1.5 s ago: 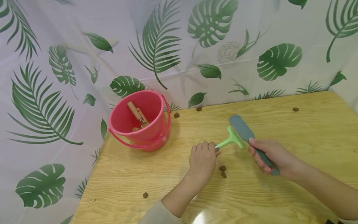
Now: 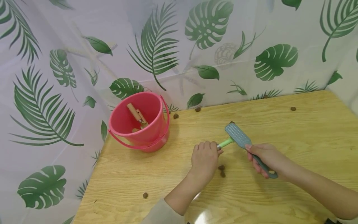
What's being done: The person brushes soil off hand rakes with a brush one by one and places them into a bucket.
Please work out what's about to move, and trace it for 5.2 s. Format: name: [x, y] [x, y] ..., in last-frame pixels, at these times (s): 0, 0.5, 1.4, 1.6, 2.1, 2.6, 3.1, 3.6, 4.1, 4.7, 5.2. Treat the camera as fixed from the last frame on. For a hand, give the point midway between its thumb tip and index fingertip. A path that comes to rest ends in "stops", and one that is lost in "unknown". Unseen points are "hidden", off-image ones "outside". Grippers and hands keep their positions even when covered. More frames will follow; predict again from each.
light green hand rake: [225, 143] [225, 142] [222, 140] [223, 137] [216, 128] [206, 128] [185, 123] [159, 109] [138, 106] [135, 120] [144, 125]
gray-blue scrub brush: [249, 147] [253, 143] [250, 142] [250, 143] [257, 146] [271, 142] [280, 138] [292, 138] [305, 139] [310, 142] [312, 148]
left hand: [220, 146] [218, 145] [217, 143] [218, 141] [210, 132] [198, 129] [180, 123] [157, 112] [137, 110] [136, 123] [145, 126]
right hand: [247, 150] [253, 145] [256, 141] [256, 145] [259, 146] [270, 144] [279, 141] [288, 142] [301, 142] [306, 144] [308, 149]

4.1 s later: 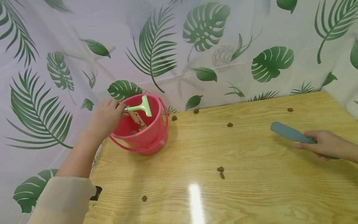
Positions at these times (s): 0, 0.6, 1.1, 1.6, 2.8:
light green hand rake: [136, 108] [134, 123] [142, 127] hidden hidden
gray-blue scrub brush: [303, 139] [307, 142] [310, 148] [310, 149] hidden
left hand: [135, 112] [134, 125] [143, 128] [149, 129] unknown
right hand: [299, 142] [303, 145] [305, 149] [303, 150] unknown

